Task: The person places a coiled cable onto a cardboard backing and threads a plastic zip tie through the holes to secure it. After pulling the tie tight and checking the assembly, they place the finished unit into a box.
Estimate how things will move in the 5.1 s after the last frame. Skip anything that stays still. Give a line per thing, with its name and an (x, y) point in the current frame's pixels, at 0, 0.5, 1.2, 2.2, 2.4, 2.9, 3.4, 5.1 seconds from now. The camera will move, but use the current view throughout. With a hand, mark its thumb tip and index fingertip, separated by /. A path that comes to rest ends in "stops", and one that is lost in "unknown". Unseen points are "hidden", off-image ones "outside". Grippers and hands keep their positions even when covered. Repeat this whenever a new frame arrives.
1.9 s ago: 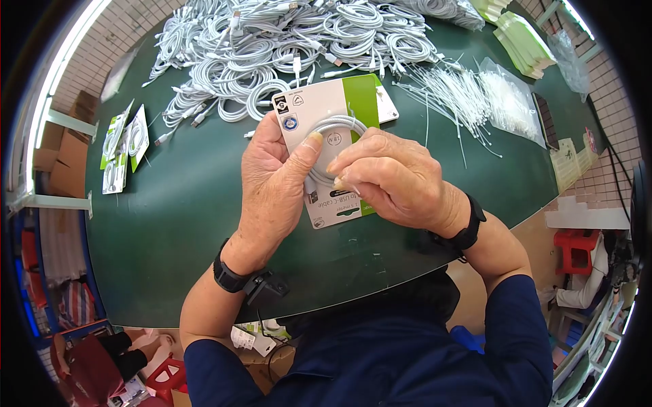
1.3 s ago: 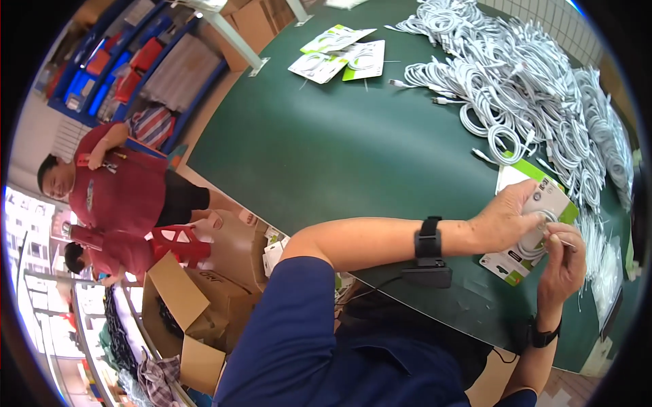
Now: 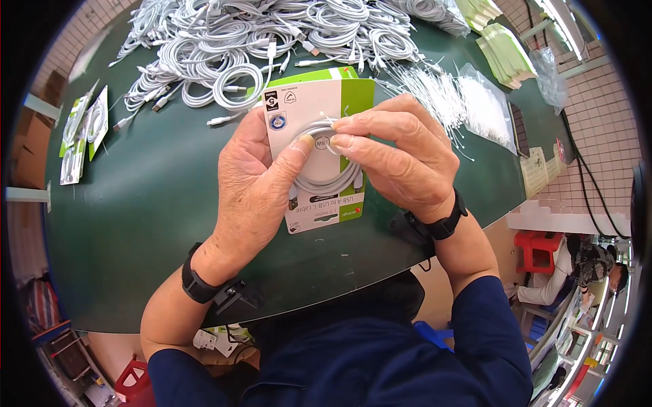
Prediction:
green and white backing card: (321, 155) (323, 156) (317, 167) (280, 168) (293, 166) (283, 163) (258, 161) (356, 154)
coiled white USB cable: (325, 158) (326, 160) (320, 172) (275, 175) (286, 167) (277, 162) (253, 162) (363, 146)
white plastic zip tie: (328, 121) (330, 124) (327, 143) hidden hidden hidden hidden hidden
left hand: (308, 138)/(305, 105) (312, 141)/(310, 108) (316, 150)/(309, 123) (272, 147)/(270, 114) (281, 136)/(275, 123) (273, 133)/(264, 114) (246, 133)/(240, 105) (357, 121)/(342, 105)
right hand: (344, 146)/(338, 142) (344, 138)/(342, 134) (340, 144)/(337, 138) (315, 99)/(304, 108) (286, 115)/(282, 122) (274, 108)/(270, 112) (279, 102)/(273, 102) (389, 86)/(378, 72)

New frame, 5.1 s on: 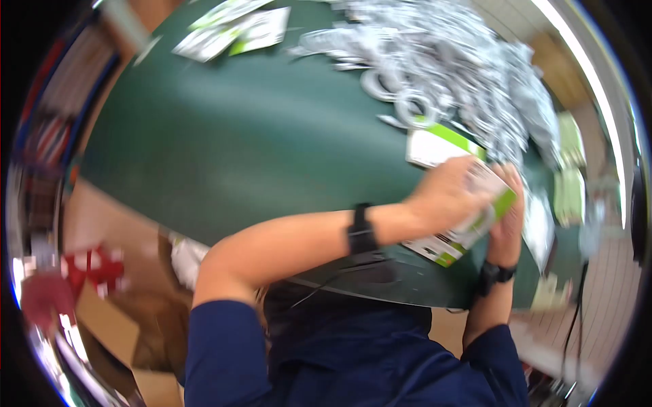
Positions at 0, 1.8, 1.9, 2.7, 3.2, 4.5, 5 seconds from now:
green and white backing card: (464, 214) (460, 174) (461, 175) (475, 180) (468, 187) (252, 12) (252, 12)
coiled white USB cable: (471, 212) (465, 171) (465, 171) (478, 178) (471, 187) (256, 9) (256, 9)
white plastic zip tie: hidden (488, 155) (488, 156) (499, 163) (493, 169) hidden hidden
left hand: (487, 196)/(479, 178) (478, 193)/(495, 177) (473, 196)/(491, 183) (478, 190)/(486, 167) (479, 185)/(478, 174) (312, 63)/(310, 59) (391, 126)/(414, 113)
right hand: (506, 184)/(503, 170) (492, 172)/(480, 169) (492, 172)/(480, 169) (503, 180)/(494, 172) (500, 185)/(489, 176) (473, 176)/(465, 171) (469, 176)/(461, 173)

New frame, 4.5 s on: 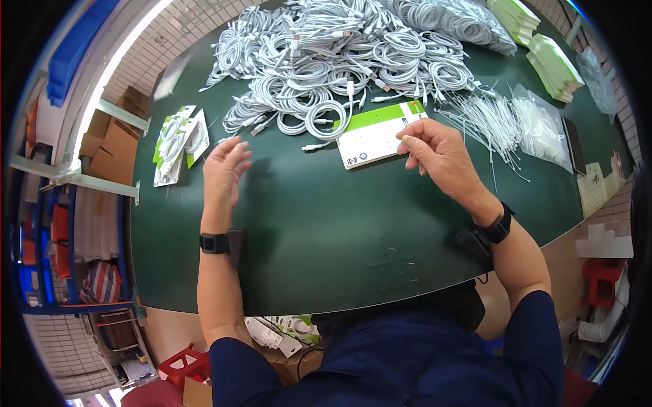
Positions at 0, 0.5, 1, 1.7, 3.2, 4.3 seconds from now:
coiled white USB cable: (326, 119) (321, 122) (366, 113) (407, 116) (390, 139) (385, 146)
left hand: (237, 145)/(238, 140) (323, 146)/(330, 122) (351, 144)/(363, 129) (369, 148)/(374, 143) (353, 124)/(362, 116) (375, 148)/(364, 129)
right hand: (407, 138)/(399, 137) (404, 141)/(397, 142) (406, 136)/(390, 139) (426, 118)/(405, 110) (408, 129)/(388, 134) (403, 139)/(396, 158)

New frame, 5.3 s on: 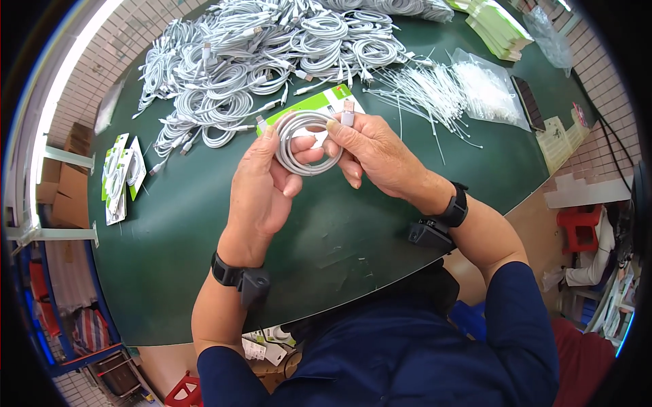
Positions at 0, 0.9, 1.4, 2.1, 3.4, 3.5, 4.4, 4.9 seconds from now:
coiled white USB cable: (309, 142) (316, 161) (318, 189) (320, 162) (311, 135) (310, 136) (334, 162) (338, 148)
left hand: (265, 126)/(292, 117) (308, 146)/(315, 140) (325, 187)/(320, 174) (318, 159)/(304, 122) (322, 158)/(326, 147) (318, 159)/(321, 149) (330, 180)/(347, 171) (327, 179)/(344, 173)
right hand: (331, 122)/(324, 144) (330, 131)/(330, 159) (323, 183)/(343, 205) (325, 155)/(345, 180) (343, 131)/(326, 91) (347, 143)/(327, 92) (362, 185)/(346, 164) (363, 177)/(359, 159)

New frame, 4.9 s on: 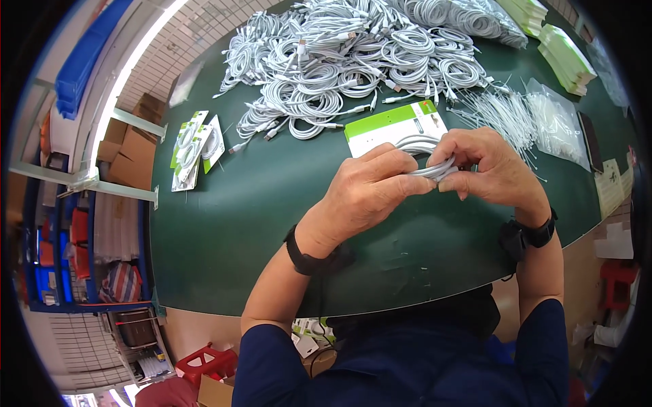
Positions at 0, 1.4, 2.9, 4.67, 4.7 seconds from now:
coiled white USB cable: (423, 160) (419, 104) (404, 126) (397, 153) (398, 154)
green and white backing card: (395, 130) (395, 130) (395, 130) (392, 166) (392, 167)
left hand: (409, 187)/(426, 183) (362, 138)/(370, 104) (397, 209)/(397, 192) (389, 147)/(394, 149) (389, 148)/(394, 151)
right hand: (441, 191)/(440, 173) (419, 117)/(421, 108) (412, 148)/(411, 138) (409, 185)/(401, 170) (409, 185)/(401, 171)

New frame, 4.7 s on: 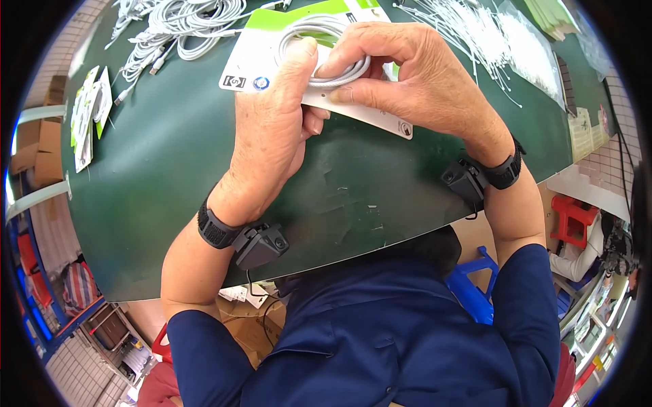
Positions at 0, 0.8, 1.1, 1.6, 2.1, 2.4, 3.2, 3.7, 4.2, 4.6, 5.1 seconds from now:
coiled white USB cable: (324, 51) (321, 56) (300, 55) (250, 40) (250, 39) (273, 60) hidden hidden hidden hidden (430, 143)
green and white backing card: (316, 71) (318, 73) (308, 68) (272, 51) (274, 49) (277, 62) (401, 204) (409, 219) (406, 221) (408, 222) (361, 143)
white plastic zip tie: hidden hidden hidden hidden hidden (425, 8) (453, 60) (474, 131) (459, 128) (415, 158) (380, 72)
left hand: (309, 42)/(318, 48) (313, 53)/(314, 50) (289, 55)/(288, 46) (241, 43)/(235, 35) (245, 43)/(237, 33) (263, 63)/(250, 45) (356, 200)/(403, 164) (369, 207)/(415, 183) (369, 209)/(416, 185) (375, 205)/(414, 179) (358, 133)/(369, 99)
right hand: (344, 94)/(331, 74) (337, 100)/(327, 74) (355, 64)/(350, 29) (432, 42)/(447, 40) (429, 33)/(434, 31) (428, 15)/(430, 13) (437, 72)/(446, 55) (453, 167)/(467, 130) (444, 161)/(453, 132) (410, 170)/(414, 163) (469, 15)/outside

